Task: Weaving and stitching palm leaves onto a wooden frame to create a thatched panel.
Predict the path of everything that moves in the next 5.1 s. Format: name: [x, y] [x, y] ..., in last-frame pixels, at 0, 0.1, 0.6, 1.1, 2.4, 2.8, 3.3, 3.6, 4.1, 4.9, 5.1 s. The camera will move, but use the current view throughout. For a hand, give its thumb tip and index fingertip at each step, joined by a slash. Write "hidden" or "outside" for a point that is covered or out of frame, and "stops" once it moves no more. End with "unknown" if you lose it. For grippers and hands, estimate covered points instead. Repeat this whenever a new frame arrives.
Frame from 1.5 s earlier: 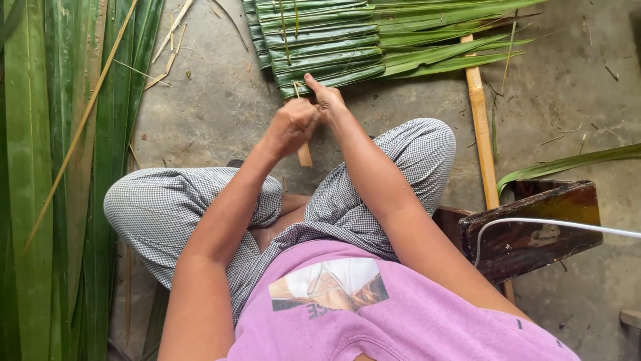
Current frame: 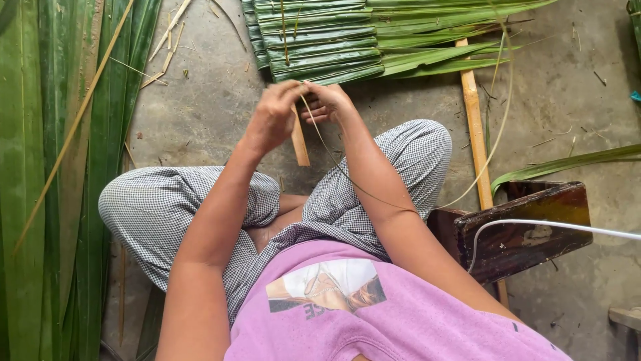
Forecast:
short pale binding strip: [282, 22] [282, 22] [291, 24] [291, 22] [286, 35] [286, 35] [286, 27] [287, 28] [287, 16] [232, 8] [229, 4]
left hand: [288, 105]/[304, 88] [275, 84]/[284, 71] [288, 60]/[290, 55] [283, 63]/[286, 51] [318, 136]/[329, 121] [307, 142]/[331, 121] [287, 56]/[284, 46] [290, 56]/[287, 51] [290, 20]/[286, 19] [283, 18]/[278, 22] [278, 18]/[273, 23]
right hand: [305, 83]/[310, 101] [310, 90]/[319, 110] [325, 80]/[328, 88] [327, 77]/[329, 84] [317, 89]/[314, 75] [322, 84]/[317, 73] [309, 84]/[303, 64] [308, 85]/[301, 64] [308, 88]/[301, 66] [315, 73]/[309, 67] [315, 73]/[309, 67]

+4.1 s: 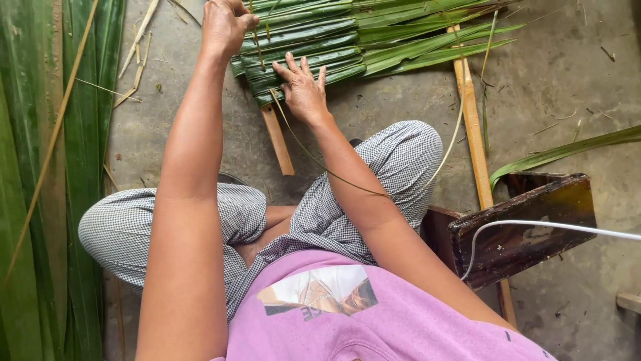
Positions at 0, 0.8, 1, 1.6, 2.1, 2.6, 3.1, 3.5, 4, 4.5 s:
short pale binding strip: [250, 15] [194, 13] [190, 9] [198, 42] [192, 14] [129, 39] [193, 15] [138, 93] [186, 132] [157, 164]
left hand: [255, 19]/[251, 19] [249, 17]/[245, 22] [243, 18]/[239, 23] [250, 19]/[249, 22] [245, 18]/[241, 21] [263, 52]/[262, 52] [261, 51]/[257, 49] [261, 50]/[261, 49] [269, 66]/[270, 66] [216, 86]/[221, 73]
right hand: [283, 87]/[273, 65] [288, 72]/[281, 65] [287, 72]/[281, 66] [287, 72]/[281, 65] [287, 75]/[281, 69] [283, 69]/[278, 63] [265, 64]/[266, 59] [271, 60]/[266, 56] [272, 56]/[270, 51] [278, 59]/[275, 42]

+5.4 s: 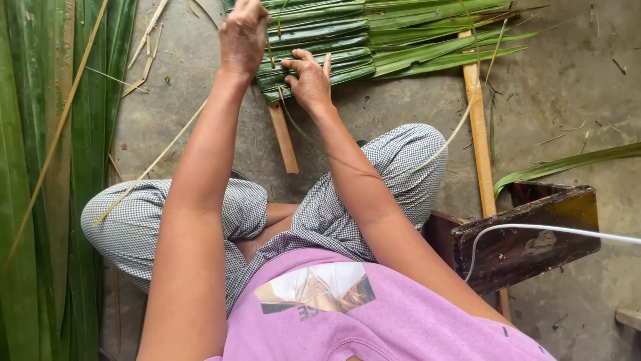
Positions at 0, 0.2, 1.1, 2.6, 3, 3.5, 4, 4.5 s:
left hand: [263, 18]/[262, 21] [277, 39]/[288, 28] [264, 48]/[270, 34] [251, 78]/[253, 61] [262, 65]/[265, 46] [270, 55]/[270, 51] [266, 70]/[265, 69] [256, 71]/[260, 63]
right hand: [288, 78]/[282, 63] [308, 44]/[304, 29] [294, 51]/[295, 48] [277, 62]/[282, 62] [276, 64]/[281, 61] [279, 54]/[286, 51] [287, 58]/[286, 48] [291, 56]/[288, 48]

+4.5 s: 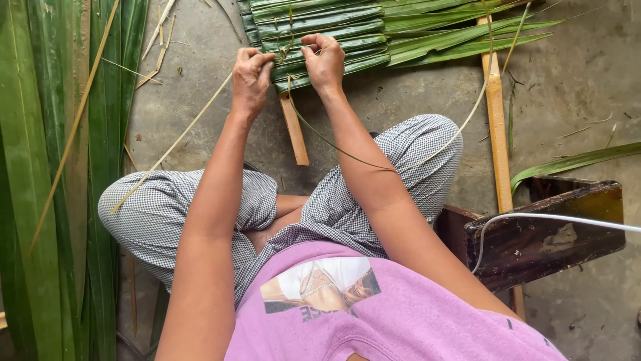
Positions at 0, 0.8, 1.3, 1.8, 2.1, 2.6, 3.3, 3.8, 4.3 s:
stitched palm-leaf panel on a wooden slat: [369, 34] [369, 34] [369, 34] [369, 34] [369, 34] [369, 34] [369, 34] [353, 42] [356, 40]
long curved stitching strip: [401, 169] [406, 87] [380, 140] [390, 158] [399, 162] [446, 212] [406, 187] [400, 156] [400, 156]
short pale binding strip: [177, 141] [177, 141] [177, 141] [177, 141] [177, 141] [177, 141] [176, 49] [194, 94] [194, 94]
left hand: [269, 65]/[274, 57] [303, 127]/[312, 115] [328, 160]/[334, 154] [343, 176]/[348, 171] [344, 176]/[350, 170] [245, 125]/[234, 98] [191, 85]/[165, 68] [246, 125]/[230, 107] [264, 111]/[265, 114]
right hand: [304, 50]/[301, 42] [301, 112]/[285, 69] [304, 118]/[284, 72] [302, 120]/[283, 73] [302, 120]/[283, 73] [306, 117]/[292, 72] [309, 125]/[314, 126] [289, 108]/[290, 129] [289, 106]/[286, 130]

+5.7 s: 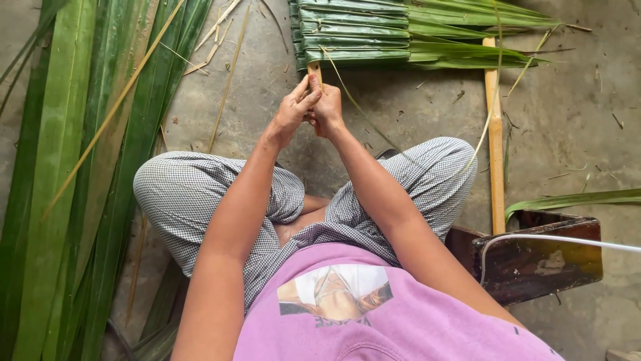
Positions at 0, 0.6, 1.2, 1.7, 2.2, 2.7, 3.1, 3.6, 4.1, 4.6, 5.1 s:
stitched palm-leaf panel on a wooden slat: [391, 32] [388, 30] [414, 45] stops
long tan bamboo strip: [112, 105] [112, 105] [124, 114] [145, 71] [139, 78] [149, 85] [148, 77] [174, 68] [224, 66] [237, 89] [239, 86]
left hand: [323, 90]/[309, 76] [283, 87]/[276, 79] [170, 80]/[164, 71] [126, 77]/[114, 66] [120, 85]/[120, 80] [131, 90]/[133, 94] [133, 84]/[132, 91] [149, 86]/[146, 89] [195, 97]/[192, 99] [212, 120]/[208, 125] [224, 114]/[220, 118]
right hand: [311, 74]/[305, 95] [313, 83]/[314, 90] [336, 139]/[342, 125] [327, 147]/[331, 133] [327, 148]/[331, 134] [328, 144]/[333, 132] [329, 140]/[336, 133] [330, 138]/[337, 136] [331, 135]/[339, 134] [334, 137]/[340, 136] [330, 136]/[335, 125]

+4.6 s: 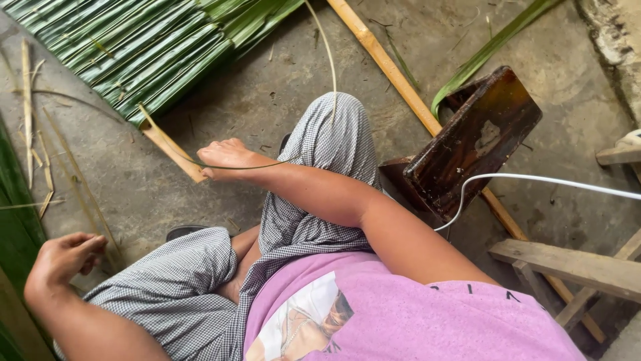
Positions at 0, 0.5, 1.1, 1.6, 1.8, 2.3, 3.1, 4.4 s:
left hand: [99, 241]/[102, 247] [107, 227]/[108, 232] [63, 226]/[60, 233] outside outside [24, 259]/outside outside outside
right hand: [207, 172]/[214, 165] [204, 173]/[205, 159] [205, 169]/[208, 155] [205, 170]/[209, 157] [204, 170]/[208, 156] stops

